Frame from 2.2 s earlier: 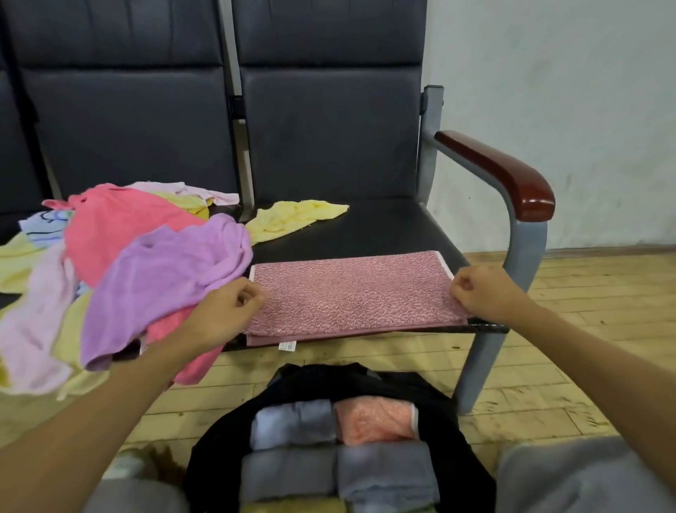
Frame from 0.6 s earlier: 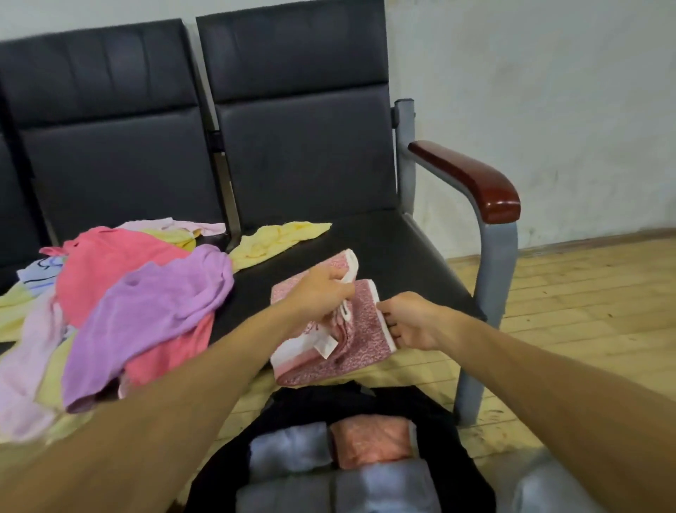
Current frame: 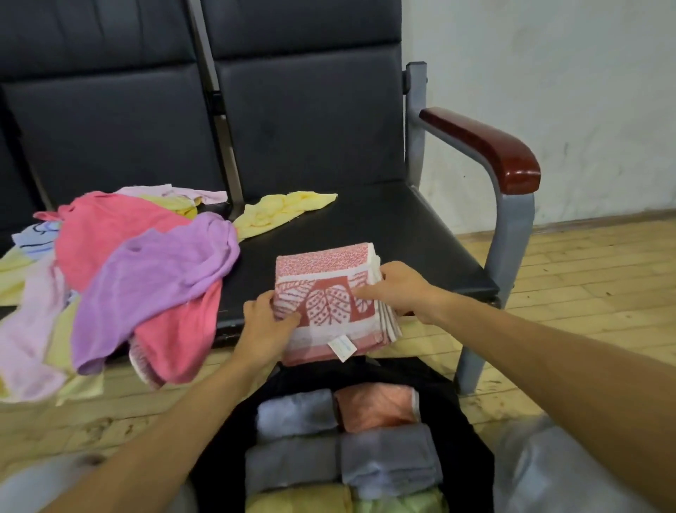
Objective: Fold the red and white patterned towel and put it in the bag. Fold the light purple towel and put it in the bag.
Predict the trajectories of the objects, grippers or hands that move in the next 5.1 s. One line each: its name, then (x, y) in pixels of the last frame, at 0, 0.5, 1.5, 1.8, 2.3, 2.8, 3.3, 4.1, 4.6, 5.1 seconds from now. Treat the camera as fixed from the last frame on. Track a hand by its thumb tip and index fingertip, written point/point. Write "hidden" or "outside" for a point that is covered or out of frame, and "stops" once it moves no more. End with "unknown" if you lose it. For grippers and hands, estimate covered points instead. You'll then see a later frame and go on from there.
red and white patterned towel: (331, 304) (321, 281) (327, 317) (334, 329) (337, 344) (371, 391) (394, 501) (393, 489) stops
left hand: (298, 310)/(286, 292) (283, 293)/(282, 290) (265, 321)/(277, 297) (256, 338)/(276, 307) (299, 354)/(298, 325) (337, 387)/(338, 394) (365, 512)/(362, 471) (351, 473)/(348, 462) (229, 335)/(241, 326) (120, 357)/(115, 346)
right hand: (352, 289)/(355, 287) (329, 255)/(321, 258) (370, 304)/(349, 284) (388, 284)/(373, 302) (370, 352)/(357, 332) (396, 351)/(392, 371) (440, 512)/(431, 499) (439, 444)/(448, 451) (299, 307)/(293, 311) (199, 303)/(185, 306)

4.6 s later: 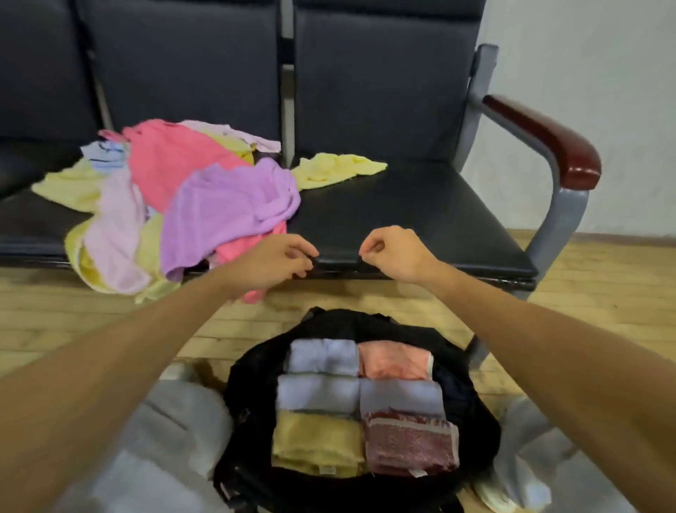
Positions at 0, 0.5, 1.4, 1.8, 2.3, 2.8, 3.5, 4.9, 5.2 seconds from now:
light purple towel: (227, 208) (238, 207) (281, 231) (340, 240) (358, 276) (338, 264) (339, 264) (376, 289) (378, 285)
left hand: (307, 265)/(316, 260) (199, 270)/(193, 260) (282, 203)/(284, 213) (324, 222)/(331, 228) (298, 242)/(287, 229) (326, 235)/(323, 217) (329, 253)/(332, 250) (304, 218)/(309, 233) (283, 203)/(282, 211)
right hand: (367, 254)/(360, 256) (275, 236)/(264, 235) (290, 196)/(281, 209) (365, 231)/(347, 225) (399, 255)/(398, 257) (359, 241)/(369, 234) (367, 239)/(370, 243) (496, 223)/(488, 225) (498, 221)/(498, 207)

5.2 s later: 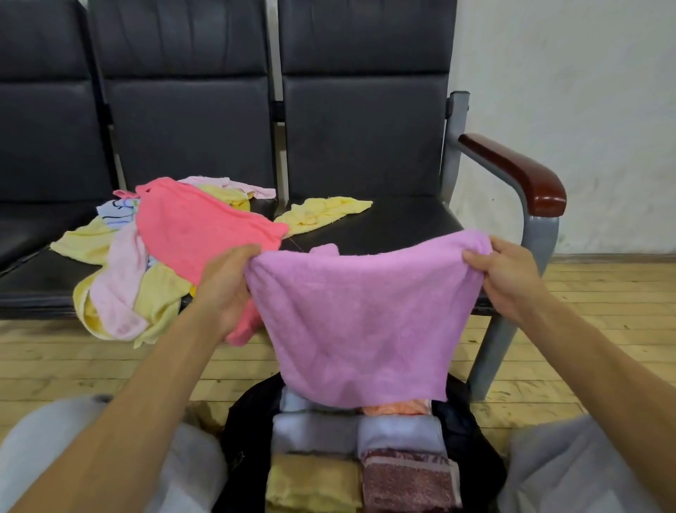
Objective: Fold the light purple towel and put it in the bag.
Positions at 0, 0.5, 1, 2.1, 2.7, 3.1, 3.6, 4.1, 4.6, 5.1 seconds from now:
light purple towel: (364, 319) (363, 331) (361, 328) (369, 357) (360, 300) (354, 330) (356, 315) (371, 298) (374, 260) (378, 251)
left hand: (261, 248)/(259, 256) (257, 251)/(258, 258) (271, 273)/(274, 252) (247, 240)/(252, 253) (239, 234)/(244, 237) (243, 238)/(250, 241) (245, 244)/(245, 241) (265, 208)/(270, 212) (297, 176)/(302, 181) (288, 224)/(296, 227)
right hand: (464, 252)/(466, 239) (473, 251)/(470, 251) (450, 271)/(453, 249) (479, 229)/(468, 236) (480, 229)/(475, 230) (475, 236)/(471, 236) (466, 244)/(469, 241) (474, 212)/(470, 209) (454, 178)/(445, 178) (472, 212)/(465, 215)

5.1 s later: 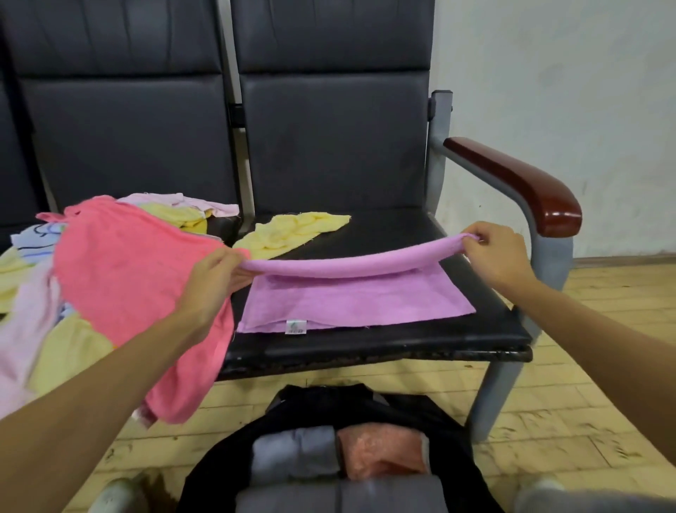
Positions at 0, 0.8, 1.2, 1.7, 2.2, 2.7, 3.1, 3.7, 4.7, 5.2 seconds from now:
light purple towel: (357, 288) (355, 300) (357, 325) (368, 328) (402, 338) (391, 335) (370, 324) (343, 369) (352, 391) (347, 404)
left hand: (240, 259)/(250, 263) (270, 313)/(256, 314) (263, 311)/(262, 313) (293, 250)/(303, 261) (440, 296)/(442, 314) (352, 333)/(329, 328) (320, 321)/(323, 329) (279, 359)/(292, 351) (309, 402)/(309, 347) (300, 387)/(302, 380)
right hand: (470, 234)/(461, 236) (446, 308)/(456, 305) (451, 350)/(458, 349) (428, 313)/(434, 313) (441, 304)/(430, 317) (415, 324)/(424, 316) (399, 293)/(393, 295) (393, 341)/(375, 334) (402, 396)/(383, 368) (376, 386)/(376, 386)

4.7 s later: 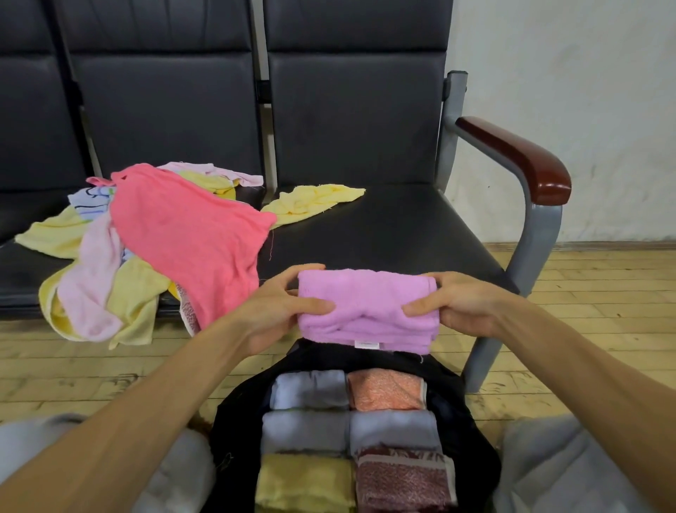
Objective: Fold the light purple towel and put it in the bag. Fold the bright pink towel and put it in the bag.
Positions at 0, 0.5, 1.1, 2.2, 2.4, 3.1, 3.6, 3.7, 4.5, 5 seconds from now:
light purple towel: (368, 309) (361, 330) (315, 381) (293, 381) stops
bright pink towel: (195, 235) (195, 235) (195, 235) (195, 235) (195, 235) (200, 242) (255, 239) (265, 244) (294, 260) (294, 271)
left hand: (334, 315)/(333, 282) (323, 318)/(324, 314) (285, 396)/(284, 390) (282, 341)/(291, 334) (233, 285)/(246, 278) (177, 269)/(179, 262) (265, 264)/(252, 256) (270, 268)/(258, 250) (342, 305)/(339, 307) (273, 273)/(254, 273)
right hand: (405, 316)/(391, 300) (385, 319)/(384, 322) (344, 369)/(355, 358) (317, 330)/(312, 332) (288, 287)/(286, 288) (257, 265)/(260, 266) (356, 246)/(349, 254) (364, 252)/(362, 260) (380, 276)/(374, 272) (343, 260)/(347, 266)

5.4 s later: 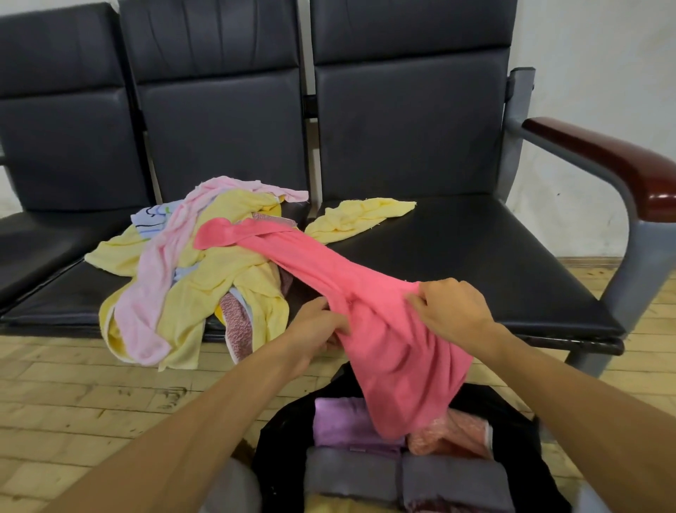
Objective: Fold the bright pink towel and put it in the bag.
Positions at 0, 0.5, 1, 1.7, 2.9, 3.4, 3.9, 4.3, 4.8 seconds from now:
bright pink towel: (375, 317) (346, 321) (355, 334) (338, 353) (392, 370) (397, 377) (392, 382) (393, 377) (394, 374)
left hand: (343, 332)/(349, 318) (319, 306)/(320, 310) (307, 313)/(315, 321) (285, 333)/(297, 335) (305, 289)/(312, 301) (282, 278)/(287, 286) (249, 279)/(260, 286) (286, 290)/(292, 284) (287, 286)/(290, 302)
right hand: (413, 287)/(426, 302) (361, 297)/(370, 290) (398, 311)/(405, 299) (382, 321)/(373, 307) (485, 303)/(503, 305) (527, 330)/(501, 308) (533, 290)/(524, 278) (541, 315)/(516, 299) (507, 291)/(494, 304)

